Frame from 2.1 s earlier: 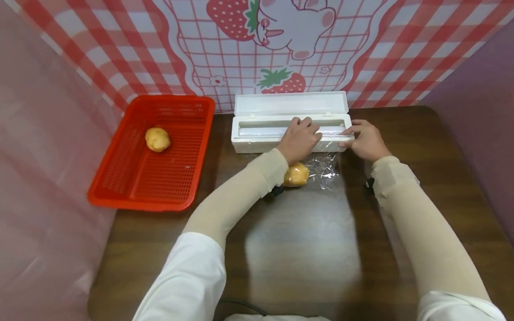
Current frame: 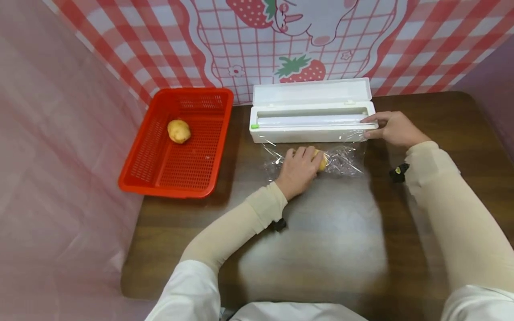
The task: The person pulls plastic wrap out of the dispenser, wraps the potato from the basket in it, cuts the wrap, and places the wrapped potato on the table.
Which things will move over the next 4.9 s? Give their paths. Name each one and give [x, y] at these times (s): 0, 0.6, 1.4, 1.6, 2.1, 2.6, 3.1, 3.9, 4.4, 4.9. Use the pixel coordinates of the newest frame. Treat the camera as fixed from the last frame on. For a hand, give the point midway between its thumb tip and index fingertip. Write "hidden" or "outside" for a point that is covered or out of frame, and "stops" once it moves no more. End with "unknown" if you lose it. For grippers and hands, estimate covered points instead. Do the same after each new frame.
yellow potato: [319, 160] [316, 174] [317, 180] [318, 179] [312, 180] [317, 180] [316, 174] [317, 170] [316, 163] [310, 163]
clear plastic wrap sheet: [323, 160] [311, 154] [316, 164] [316, 164] [314, 168] [322, 170] [327, 167] [329, 164] [327, 159] [320, 155]
left hand: [322, 162] [319, 176] [324, 175] [320, 181] [318, 178] [315, 177] [316, 172] [318, 171] [312, 166] [312, 172]
right hand: [366, 128] [325, 173] [321, 183] [322, 181] [317, 180] [318, 176] [316, 169] [325, 168] [324, 165] [314, 162]

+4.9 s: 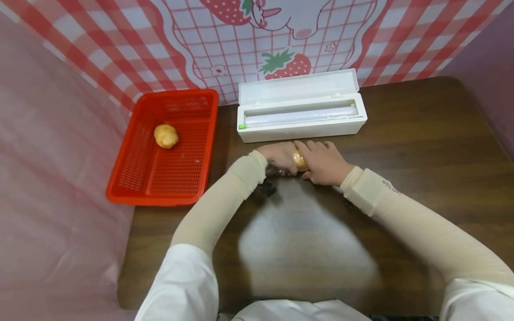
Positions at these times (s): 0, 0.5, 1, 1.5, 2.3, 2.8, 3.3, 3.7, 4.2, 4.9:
yellow potato: [300, 160] [308, 168] [306, 169] [311, 165] [318, 158] [305, 155] [313, 160] [319, 165] [309, 172] [311, 161]
clear plastic wrap sheet: [300, 160] [308, 168] [306, 168] [311, 165] [315, 166] [308, 174] [311, 175] [317, 181] [306, 187] [311, 175]
left hand: [303, 168] [305, 168] [306, 168] [308, 166] [336, 166] [314, 138] [318, 157] [323, 154] [319, 156] [324, 173]
right hand: [305, 159] [310, 171] [311, 166] [311, 166] [308, 138] [298, 125] [311, 135] [311, 143] [309, 146] [312, 147]

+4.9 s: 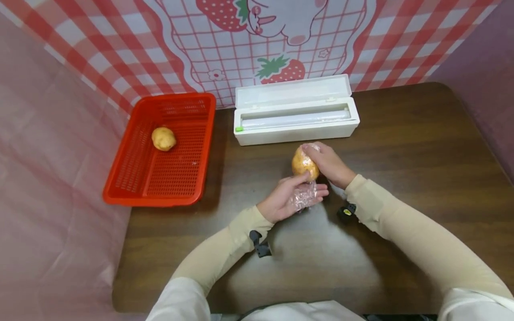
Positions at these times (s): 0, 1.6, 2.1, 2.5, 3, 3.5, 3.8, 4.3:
yellow potato: [305, 162] [307, 180] hidden hidden hidden hidden [314, 165] [350, 130]
clear plastic wrap sheet: [305, 176] [307, 180] hidden hidden hidden hidden [314, 165] [350, 131]
left hand: [318, 174] [312, 174] [314, 173] [311, 168] [311, 167] [320, 157] [308, 157] [306, 167]
right hand: [306, 149] [296, 158] [302, 156] [305, 157] [308, 158] [302, 167] [315, 156] [355, 120]

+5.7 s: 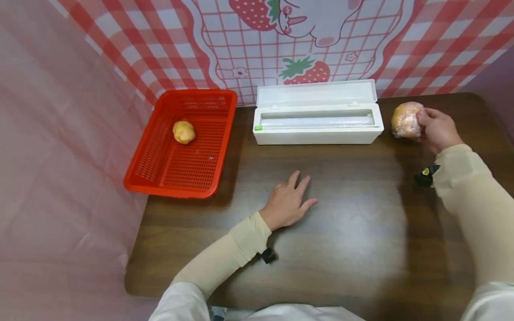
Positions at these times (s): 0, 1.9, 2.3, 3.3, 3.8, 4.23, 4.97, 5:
yellow potato: [407, 120] [397, 120] [403, 124] stops
left hand: [317, 187] [314, 192] [303, 162] [292, 118] [291, 121] [284, 124] [275, 119] [274, 119]

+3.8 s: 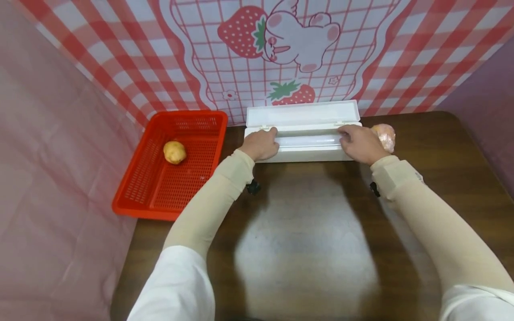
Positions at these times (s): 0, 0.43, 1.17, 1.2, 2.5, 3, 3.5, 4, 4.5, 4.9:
clear plastic wrap sheet: [308, 141] [307, 139] [305, 135] [305, 135] [307, 130] [307, 126] [308, 124] [308, 122] stops
left hand: [280, 138] [273, 141] [264, 136] [264, 136] [262, 125] [261, 119] [261, 114] [260, 110] [259, 107] [257, 105]
right hand: [343, 134] [345, 133] [354, 130] [354, 130] [363, 121] [365, 115] [366, 108] [370, 105] [372, 106] [376, 100]

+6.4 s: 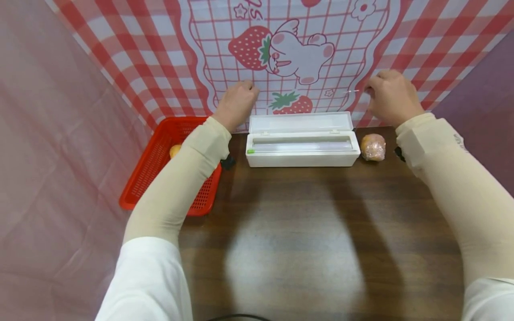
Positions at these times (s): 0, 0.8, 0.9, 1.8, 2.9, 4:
clear plastic wrap sheet: [307, 118] [307, 114] [307, 115] [310, 116] [312, 146] [312, 96]
left hand: [259, 97] [259, 91] [259, 89] [258, 94] [257, 150] [252, 65]
right hand: [373, 94] [378, 89] [379, 88] [386, 89] [396, 139] [400, 54]

